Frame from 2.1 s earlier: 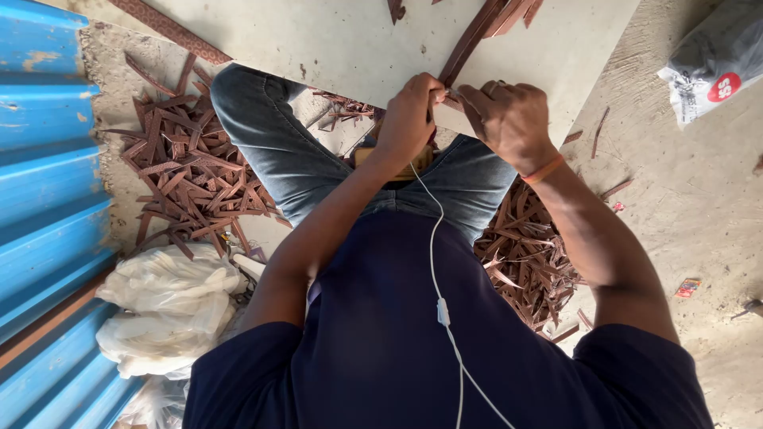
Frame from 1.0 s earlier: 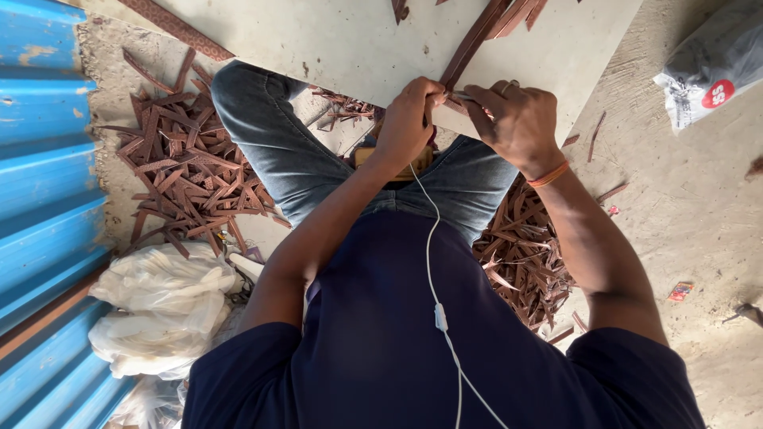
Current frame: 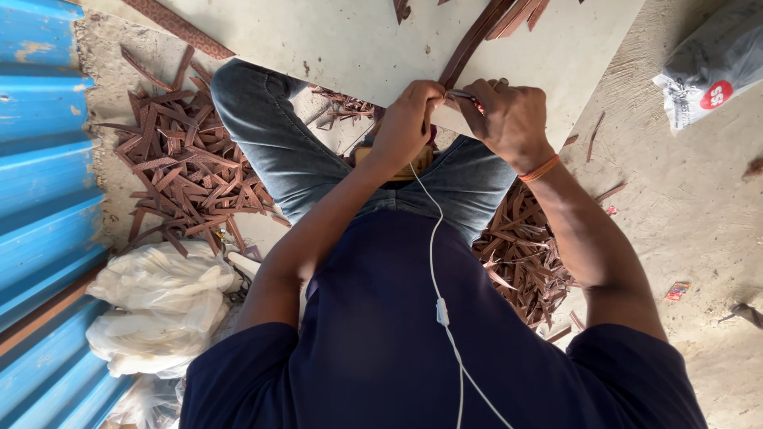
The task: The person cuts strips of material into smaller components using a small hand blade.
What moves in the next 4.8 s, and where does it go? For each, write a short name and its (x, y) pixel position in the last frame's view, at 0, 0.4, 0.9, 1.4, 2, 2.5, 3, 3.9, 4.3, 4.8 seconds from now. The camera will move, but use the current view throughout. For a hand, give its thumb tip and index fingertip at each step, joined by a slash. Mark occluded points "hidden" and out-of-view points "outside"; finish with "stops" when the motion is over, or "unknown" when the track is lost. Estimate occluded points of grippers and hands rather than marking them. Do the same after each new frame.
left hand: (437, 99)/(436, 95) (423, 96)/(424, 92) (420, 86)/(425, 89) (420, 96)/(419, 90) (416, 95)/(416, 90) (411, 90)/(415, 90) stops
right hand: (460, 95)/(474, 99) (466, 103)/(474, 103) (453, 98)/(467, 104) (456, 98)/(467, 99) (454, 102)/(467, 100) (452, 104)/(465, 103) (448, 104)/(462, 104) stops

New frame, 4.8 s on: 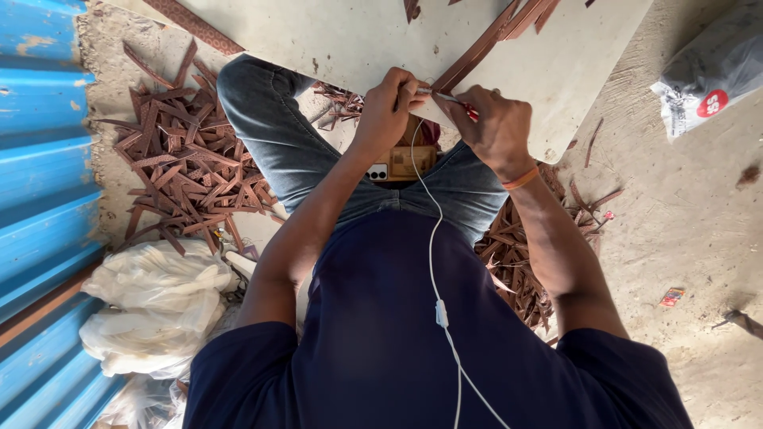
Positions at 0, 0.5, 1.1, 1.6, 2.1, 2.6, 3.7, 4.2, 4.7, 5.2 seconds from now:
small red-handled snips: (459, 104) (472, 123) (477, 97) (518, 108) (521, 99) (566, 112) (522, 97) (485, 102) (511, 112) (481, 111)
brown V-shaped leather strap: (454, 74) (477, 87) (133, 180) hidden hidden hidden hidden hidden hidden hidden
brown V-shaped leather strap: hidden hidden hidden outside (495, 73) (503, 158) (468, 72) (470, 66) (472, 71) (472, 75)
left hand: (412, 84)/(418, 86) (304, 112)/(316, 111) (385, 118)/(381, 115) outside unknown
right hand: (451, 98)/(464, 102) (450, 129)/(458, 115) (456, 97)/(449, 81) (504, 93)/(491, 93) (509, 88)/(494, 88) (572, 114)/(523, 103) (508, 88)/(516, 77) (497, 85)/(484, 85) (497, 112)/(506, 97) (481, 107)/(482, 100)

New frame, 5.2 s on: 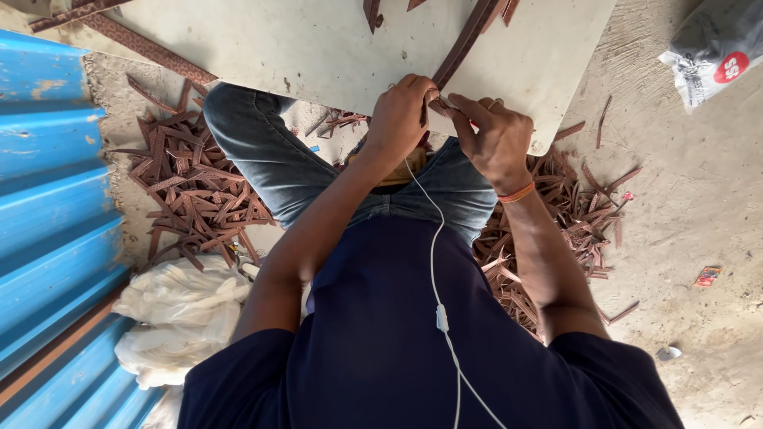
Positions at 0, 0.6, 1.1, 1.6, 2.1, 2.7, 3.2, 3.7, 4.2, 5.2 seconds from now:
left hand: (434, 92)/(431, 92) (435, 95)/(433, 96) (431, 89)/(428, 91) (434, 92)/(429, 94) (428, 90)/(427, 88) (428, 101)/(424, 96) (426, 91)/(422, 88) (426, 96)/(422, 90) (417, 80)/(415, 84) (414, 86)/(416, 85)
right hand: (457, 105)/(457, 98) (453, 106)/(453, 97) (456, 105)/(454, 98) (452, 106)/(452, 94) (452, 104)/(456, 93) (456, 103)/(453, 97) (446, 102)/(454, 103) (444, 105)/(455, 102) (439, 103)/(449, 98) (446, 96)/(457, 97)

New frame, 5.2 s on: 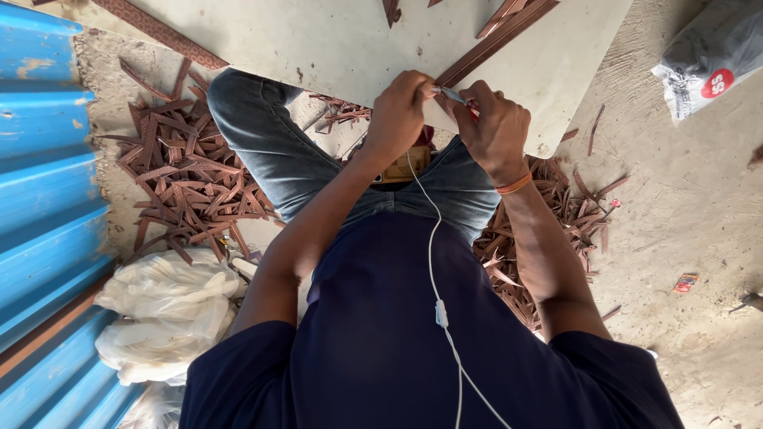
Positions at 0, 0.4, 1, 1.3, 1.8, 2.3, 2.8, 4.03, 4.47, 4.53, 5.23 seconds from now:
small red-handled snips: (461, 101) (465, 104) (461, 102) (456, 102) (454, 103) (456, 100) (466, 101) (392, 135) (490, 116) (486, 119) (479, 111)
brown V-shaped leather strap: (454, 74) (452, 74) (454, 74) (453, 75) (451, 76) (451, 73) (452, 73) (144, 225) hidden hidden hidden
left hand: (425, 86)/(426, 85) (426, 89)/(424, 84) (418, 80)/(418, 82) (420, 80)/(418, 80) (421, 79)/(418, 81) (420, 80)/(419, 82) (417, 78)/(416, 82) (392, 151)/(391, 147) unknown
right hand: (456, 98)/(467, 99) (457, 98)/(469, 96) (452, 98)/(466, 99) (443, 101)/(458, 98) (445, 101)/(459, 99) (444, 94)/(461, 94) (448, 99)/(469, 90) (379, 145)/(359, 116) (478, 104)/(479, 99) (477, 105)/(478, 102) (471, 103)/(477, 99)

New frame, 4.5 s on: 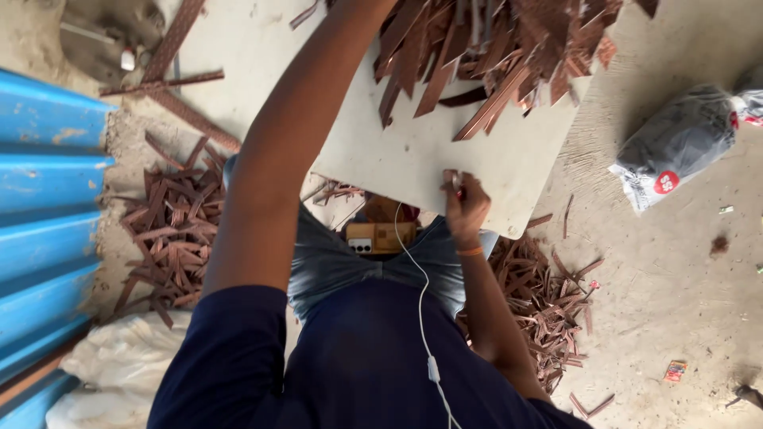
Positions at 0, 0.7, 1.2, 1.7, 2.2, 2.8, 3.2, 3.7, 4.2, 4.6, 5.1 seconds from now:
small red-handled snips: (458, 187) (451, 180) (480, 171) (456, 199) (474, 176) (457, 181) (461, 183) (443, 178) stops
brown V-shaped leather strap: hidden (398, 11) (464, 139) (443, 160) (426, 152) stops
right hand: (449, 175)/(450, 173) (444, 174)/(450, 171) (456, 169)/(463, 161) (461, 197)/(457, 183) (469, 171)/(474, 160) (430, 183)/(433, 180) (443, 181)/(454, 164) (437, 174)/(441, 167) stops

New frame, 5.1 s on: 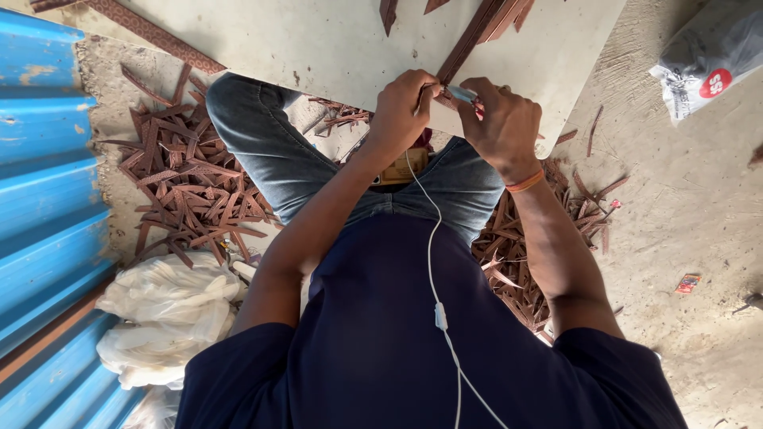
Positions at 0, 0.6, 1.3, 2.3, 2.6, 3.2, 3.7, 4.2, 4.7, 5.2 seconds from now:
small red-handled snips: (467, 99) (462, 98) (463, 103) (456, 97) (452, 93) (452, 95) (449, 97) (447, 93) (441, 92) (443, 110)
brown V-shaped leather strap: (451, 67) (448, 72) (449, 71) (440, 69) (437, 69) (437, 71) (436, 71) (433, 68) (435, 69) (435, 77)
left hand: (434, 87)/(434, 84) (433, 100)/(433, 93) (424, 82)/(426, 86) (419, 90)/(419, 85) (420, 100)/(421, 89) (412, 94)/(410, 85) (405, 84)/(406, 77) (404, 86)/(402, 81) (411, 98)/(407, 89) (357, 100)/(362, 87)
right hand: (461, 93)/(466, 87) (458, 88)/(462, 92) (456, 99)/(462, 97) (450, 96)/(459, 86) (441, 89)/(453, 87) (443, 94)/(451, 86) (439, 96)/(451, 89) (437, 91)/(454, 90) (428, 90)/(447, 83) (433, 109)/(450, 96)

